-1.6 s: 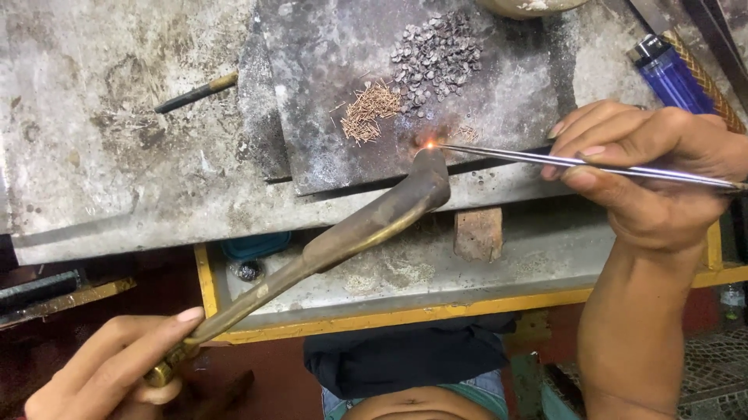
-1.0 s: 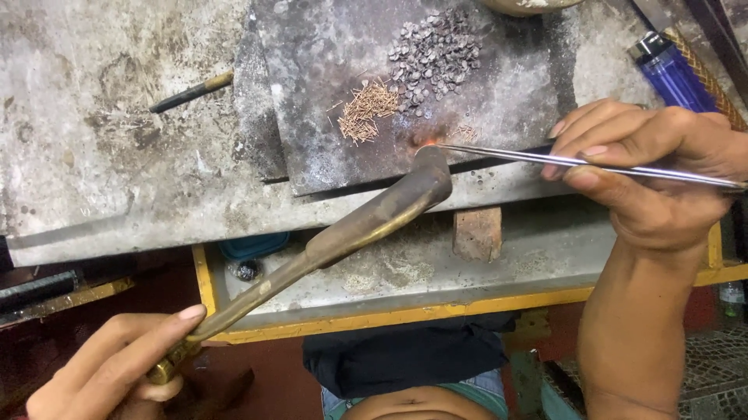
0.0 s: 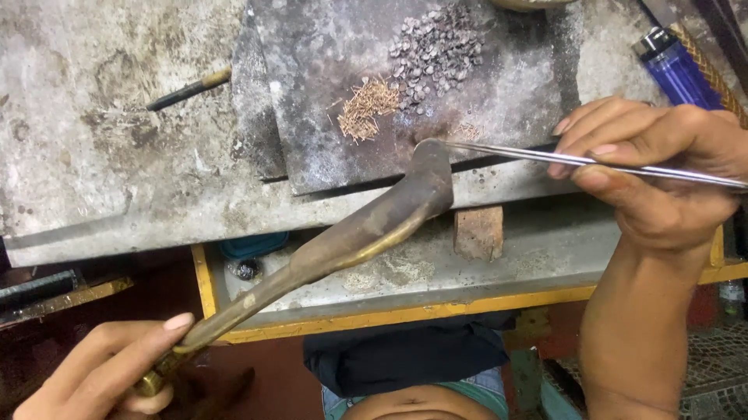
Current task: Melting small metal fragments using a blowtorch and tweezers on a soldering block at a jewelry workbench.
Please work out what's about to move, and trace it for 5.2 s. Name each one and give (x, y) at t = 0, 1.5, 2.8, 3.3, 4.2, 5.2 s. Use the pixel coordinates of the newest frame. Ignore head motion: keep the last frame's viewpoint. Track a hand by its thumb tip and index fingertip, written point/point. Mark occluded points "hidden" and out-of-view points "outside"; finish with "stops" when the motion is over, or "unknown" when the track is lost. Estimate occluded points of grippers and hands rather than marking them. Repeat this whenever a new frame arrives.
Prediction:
brass blowtorch: (316, 259) (331, 241) (330, 243) (329, 251) (336, 243) (339, 245)
left hand: (170, 381)/(197, 319) (156, 338)/(214, 301) (159, 343)/(211, 306) (171, 364)/(208, 316) (159, 340)/(216, 304) (172, 350)/(218, 309)
right hand: (580, 170)/(611, 164) (583, 170)/(615, 163) (580, 167)/(612, 163) (585, 169)/(617, 163) (586, 168)/(617, 162) (602, 174)/(627, 160)

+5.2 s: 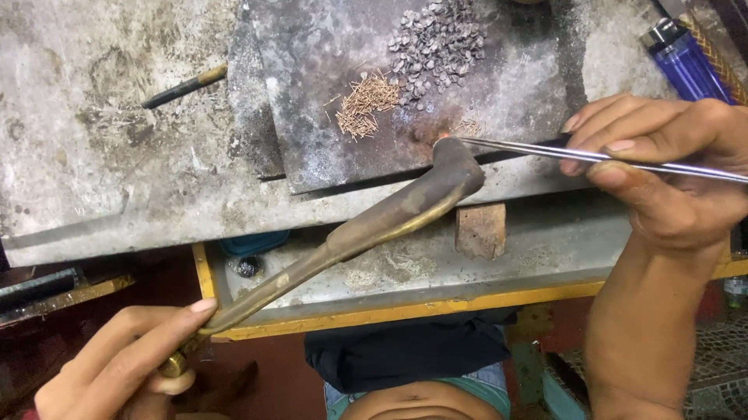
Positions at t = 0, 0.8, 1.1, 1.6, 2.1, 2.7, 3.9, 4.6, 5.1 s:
brass blowtorch: (337, 245) (338, 247) (340, 245) (338, 245) (328, 252) (342, 237) (316, 239) (289, 253) (299, 260)
long steel tweezers: (603, 159) (601, 159) (601, 158) (601, 158) (602, 159) (598, 156) (599, 159) (591, 167) (586, 168)
left hand: (168, 353)/(214, 311) (158, 354)/(217, 311) (155, 352)/(218, 307) (156, 354)/(218, 308) (166, 365)/(207, 316) (165, 334)/(222, 299) (163, 349)/(205, 300) (144, 403)/(160, 333) (151, 399)/(173, 332)
right hand: (606, 170)/(632, 155) (594, 168)/(617, 159) (595, 167)/(622, 157) (598, 167)/(622, 154) (599, 167)/(624, 153) (596, 164)/(622, 152) (596, 162)/(634, 149) (596, 175)/(632, 163) (585, 178)/(619, 164)

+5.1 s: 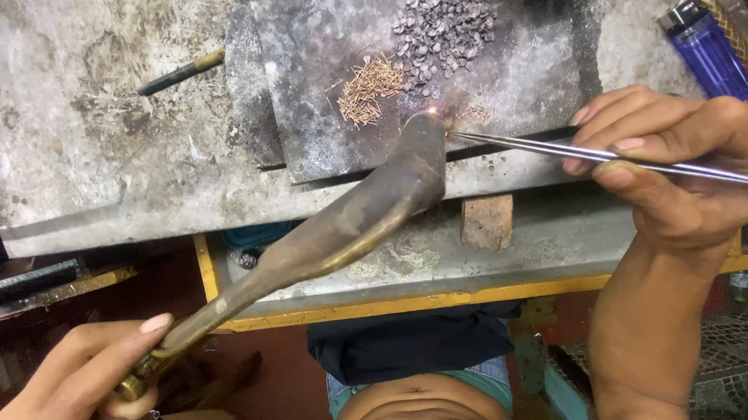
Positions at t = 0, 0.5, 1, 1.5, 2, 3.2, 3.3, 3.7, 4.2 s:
brass blowtorch: (302, 251) (328, 262) (342, 255) (344, 242) (337, 250) (350, 249) stops
left hand: (152, 390)/(174, 323) (178, 391)/(196, 321) (188, 366)/(209, 311) (144, 352)/(212, 301) (182, 365)/(208, 307) (183, 354)/(212, 303) (177, 354)/(212, 306) (172, 349)/(212, 306) (171, 342)/(211, 303)
right hand: (601, 167)/(638, 152) (606, 167)/(642, 153) (607, 167)/(634, 155) (609, 169)/(626, 158) (612, 166)/(636, 153) (606, 173)/(613, 164) (606, 174)/(615, 161) (605, 175)/(613, 155) (606, 173)/(613, 153)

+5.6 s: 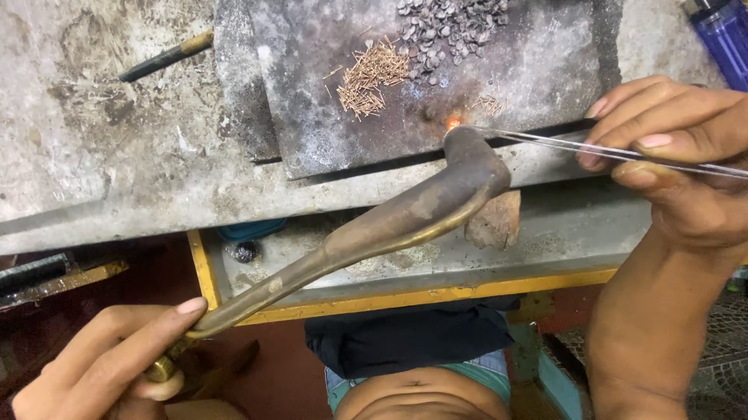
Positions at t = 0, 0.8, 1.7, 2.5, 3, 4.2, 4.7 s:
brass blowtorch: (342, 245) (335, 248) (225, 229) (24, 164) outside outside outside
long steel tweezers: (612, 152) (615, 152) (629, 146) outside outside outside outside
left hand: (164, 355)/(204, 307) (161, 368)/(200, 313) (110, 370)/(123, 312) (57, 302)/(96, 344) outside outside outside
right hand: (624, 171)/(630, 153) (622, 173)/(630, 154) (670, 162)/(676, 143) outside unknown

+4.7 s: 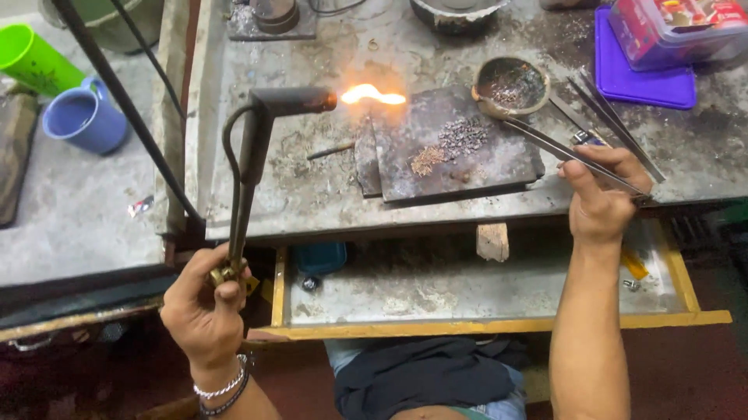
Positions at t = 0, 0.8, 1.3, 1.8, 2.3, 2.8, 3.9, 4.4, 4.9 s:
brass blowtorch: (249, 173) (272, 183) (284, 181) (285, 198) (283, 217) (364, 260) (406, 229) (309, 220) (263, 216)
long steel tweezers: (575, 157) (582, 170) (571, 172) (536, 176) (529, 178) (541, 183) (541, 186) (692, 206) hidden
blue lighter: (589, 141) (589, 141) (589, 141) (589, 141) (589, 141) (589, 141) (589, 141) (589, 141) (592, 165)
left hand: (233, 283)/(232, 249) (259, 276)/(250, 248) (276, 266)/(263, 239) (270, 256)/(274, 246) (274, 289)/(279, 265) (285, 332)/(295, 288) (331, 264)/(336, 245) unknown
right hand: (569, 163)/(582, 157) (575, 174)/(587, 167) (561, 175)/(574, 170) (517, 181)/(534, 174) (512, 183)/(527, 174) (526, 195)/(542, 182) (530, 194)/(547, 183) (696, 182)/(691, 152) (586, 175)/(595, 157)

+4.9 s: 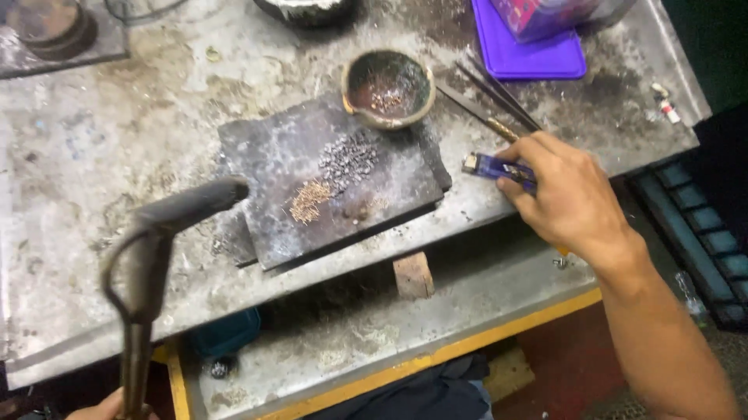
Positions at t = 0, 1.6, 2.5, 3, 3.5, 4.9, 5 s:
brass blowtorch: (144, 292) (259, 289) (279, 339) (292, 344) (300, 349) (218, 338) (189, 361)
long steel tweezers: hidden hidden hidden hidden (530, 153) (453, 222) (453, 223)
blue lighter: (503, 170) (405, 254) (502, 148) (482, 154) stops
left hand: (50, 416)/(51, 367) outside/(192, 380) outside/(175, 415) outside/(189, 405) outside/(194, 413) outside outside
right hand: (499, 184)/(504, 160) (375, 238)/(378, 211) (497, 144)/(512, 132) unknown

